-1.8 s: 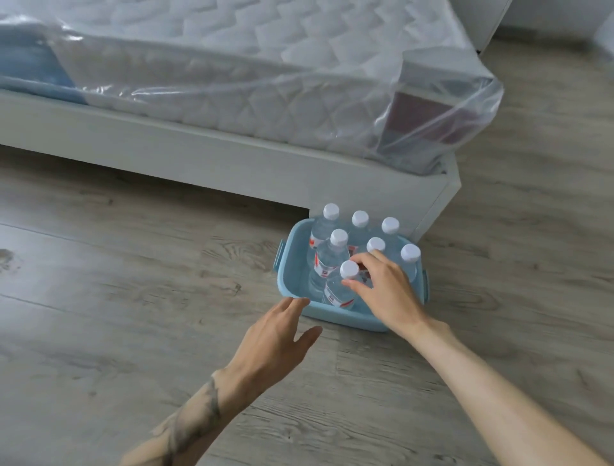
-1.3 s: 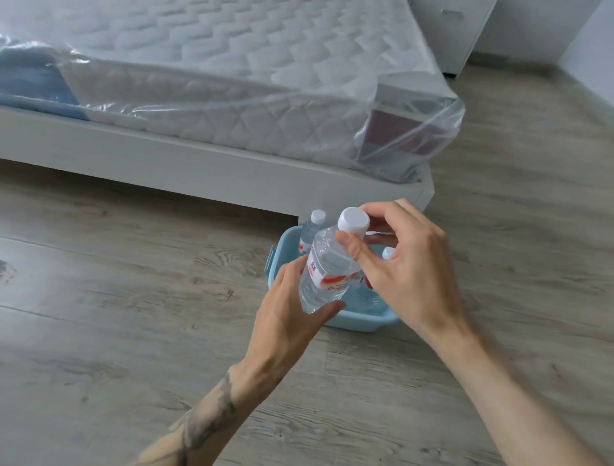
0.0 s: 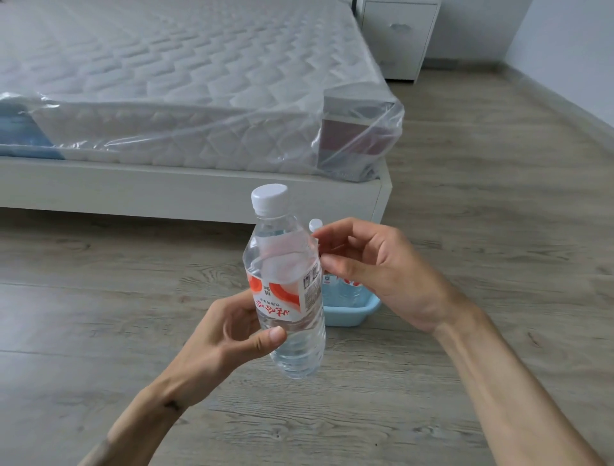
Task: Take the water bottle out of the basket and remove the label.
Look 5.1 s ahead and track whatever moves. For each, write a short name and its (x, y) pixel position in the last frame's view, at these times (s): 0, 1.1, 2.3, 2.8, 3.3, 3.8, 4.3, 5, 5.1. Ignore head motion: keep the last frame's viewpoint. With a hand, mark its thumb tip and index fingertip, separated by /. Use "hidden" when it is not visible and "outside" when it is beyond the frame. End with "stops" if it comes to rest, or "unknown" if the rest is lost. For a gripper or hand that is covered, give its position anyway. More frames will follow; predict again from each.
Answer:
clear water bottle with white cap: (285, 283) (287, 297) (246, 326) (231, 317) (220, 332) stops
clear water bottle with white cap: (354, 259) (354, 259) (354, 259) (348, 269) (348, 273) (316, 261) (302, 273) (309, 254) (305, 254)
red and white bottle label: (285, 290) (292, 204) (366, 331) (370, 341) stops
red and white bottle label: hidden (350, 274) (350, 274) (348, 273) (349, 277) (318, 267) (303, 274) (309, 251) (304, 250)
left hand: (287, 329)/(303, 302) (301, 338)/(286, 297) (261, 358)/(243, 334) (257, 353)/(235, 326) (242, 352)/(223, 356) (350, 308)/(310, 263) (320, 318)/(293, 272) (334, 300)/(313, 256) (334, 299)/(313, 259)
right hand: (321, 261)/(311, 239) (334, 189)/(337, 187) (403, 334)/(408, 324) (354, 254)/(361, 239) (356, 251)/(364, 243) (322, 210)/(343, 202) (335, 252)/(319, 224) (297, 268)/(324, 217) (288, 272)/(322, 219)

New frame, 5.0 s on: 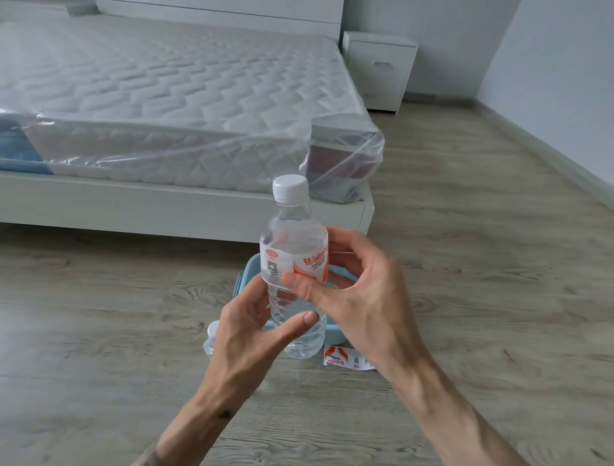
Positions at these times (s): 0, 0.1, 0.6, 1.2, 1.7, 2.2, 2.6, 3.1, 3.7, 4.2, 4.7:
clear water bottle with white cap: (211, 340) (211, 340) (211, 340) (211, 340) (211, 340) (211, 340) (211, 340) (211, 340) (211, 340) (208, 329) (217, 324)
clear water bottle with white cap: (296, 267) (292, 267) (279, 268) (283, 278) (284, 293) (282, 308) (277, 322) (289, 337) (288, 355) (278, 353) (284, 361)
red and white bottle label: (296, 265) (291, 264) (277, 272) (286, 284) (284, 280) (359, 247) (434, 322) (377, 344) (375, 335) stops
left hand: (318, 312)/(299, 271) (319, 311)/(300, 274) (298, 316)/(294, 282) (304, 319)/(285, 282) (302, 330)/(277, 292) (306, 350)/(281, 309) (301, 360)/(275, 318) (308, 370)/(283, 338) (275, 390)/(261, 366) (239, 371)/(217, 344) (240, 359)/(220, 337)
right hand: (284, 280)/(310, 234) (277, 283)/(308, 236) (305, 269)/(314, 253) (321, 261)/(320, 262) (286, 272)/(291, 270) (394, 233)/(397, 236) (425, 326)/(426, 326) (370, 339)/(376, 328) (281, 380)/(291, 343) (269, 378)/(281, 340) (269, 388)/(285, 347)

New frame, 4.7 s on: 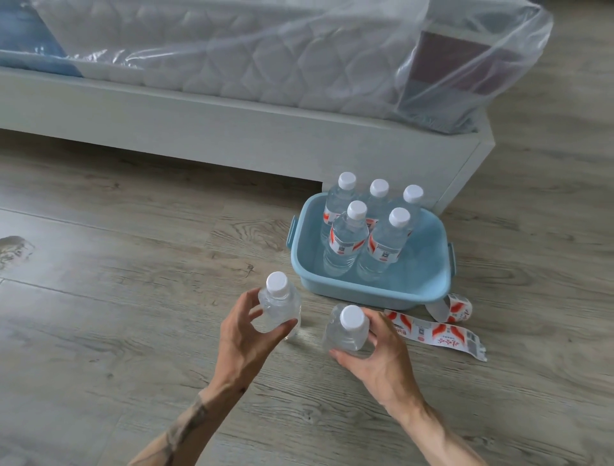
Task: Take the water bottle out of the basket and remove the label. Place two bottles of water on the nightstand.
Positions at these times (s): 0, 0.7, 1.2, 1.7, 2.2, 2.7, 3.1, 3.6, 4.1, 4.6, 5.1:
clear water bottle with white cap: (280, 304) hidden hidden hidden hidden hidden hidden outside outside outside outside
clear water bottle with white cap: (347, 332) (544, 176) hidden hidden hidden hidden hidden outside outside outside outside
left hand: (296, 322)/(273, 292) (369, 232)/(333, 173) unknown
right hand: (326, 357)/(348, 315) (458, 248)/(480, 205) unknown

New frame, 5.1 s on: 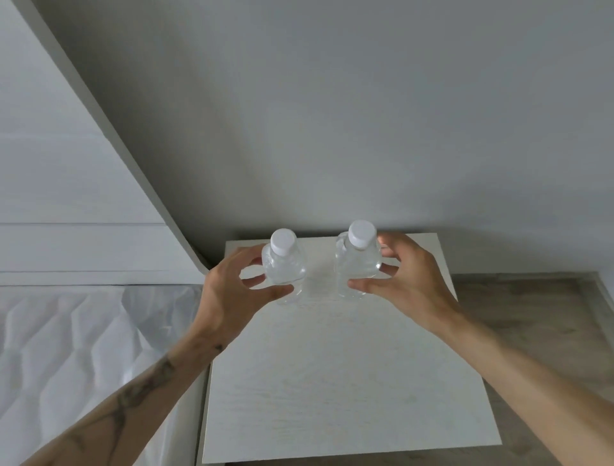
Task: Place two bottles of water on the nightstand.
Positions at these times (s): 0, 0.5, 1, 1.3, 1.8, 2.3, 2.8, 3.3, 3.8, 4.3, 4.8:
clear water bottle with white cap: (284, 266) (306, 243) (300, 243) (301, 244) (301, 243) (302, 244) (302, 243) (303, 248) (303, 248) (303, 248) hidden
clear water bottle with white cap: (357, 259) (346, 240) (339, 241) (339, 243) (340, 243) (340, 243) (340, 243) (339, 248) (339, 248) (339, 248) hidden
left hand: (289, 289)/(273, 250) (307, 260)/(294, 223) (302, 262)/(290, 224) (302, 264)/(291, 225) (301, 263)/(293, 223) (299, 264)/(291, 225) (301, 263)/(291, 221) (289, 237)/(276, 188) unknown
right hand: (349, 287)/(362, 244) (339, 262)/(349, 226) (331, 264)/(339, 226) (330, 266)/(341, 229) (330, 264)/(342, 227) (330, 263)/(344, 225) (330, 264)/(344, 224) (343, 240)/(362, 186) unknown

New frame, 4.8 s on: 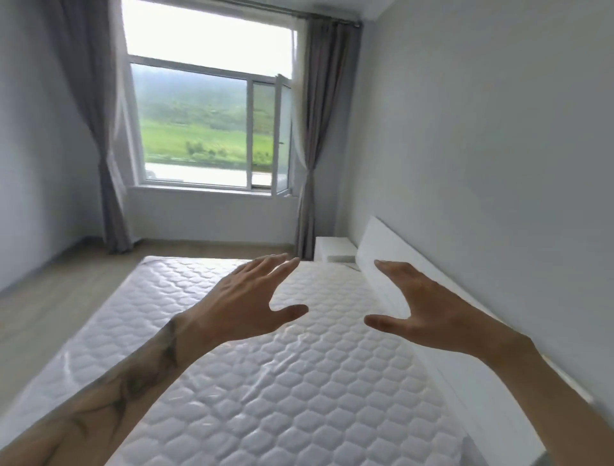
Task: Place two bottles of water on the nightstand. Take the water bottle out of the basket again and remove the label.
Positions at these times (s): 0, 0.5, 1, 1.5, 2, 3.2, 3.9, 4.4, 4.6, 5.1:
left hand: (307, 306)/(297, 254) outside outside outside outside outside outside outside outside outside
right hand: (364, 318)/(373, 258) outside outside outside outside outside outside outside outside outside

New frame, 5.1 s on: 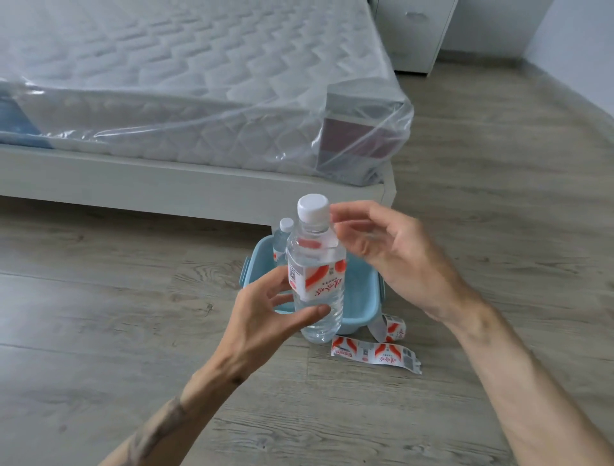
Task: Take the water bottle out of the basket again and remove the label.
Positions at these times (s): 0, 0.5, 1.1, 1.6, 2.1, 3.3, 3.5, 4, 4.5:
clear water bottle with white cap: (317, 271) (311, 269) (304, 268) (310, 275) (297, 260) (269, 301) (255, 318) (236, 328) (224, 334)
red and white bottle label: (318, 279) (309, 277) (302, 274) (309, 286) (305, 264) (422, 318) (401, 333) (396, 366) (396, 366)
left hand: (325, 307)/(316, 273) (309, 312)/(316, 281) (299, 314)/(310, 282) (303, 321)/(315, 291) (301, 298)/(300, 261) (282, 331)/(263, 300) (271, 345)/(247, 319) (249, 350)/(229, 336) (247, 351)/(221, 329)
right hand: (338, 235)/(327, 217) (340, 264)/(328, 242) (339, 263)/(321, 246) (340, 263)/(329, 255) (351, 258)/(346, 250) (432, 313)/(428, 309) (410, 343)/(408, 332) (359, 299)/(360, 290) (287, 258)/(293, 248)

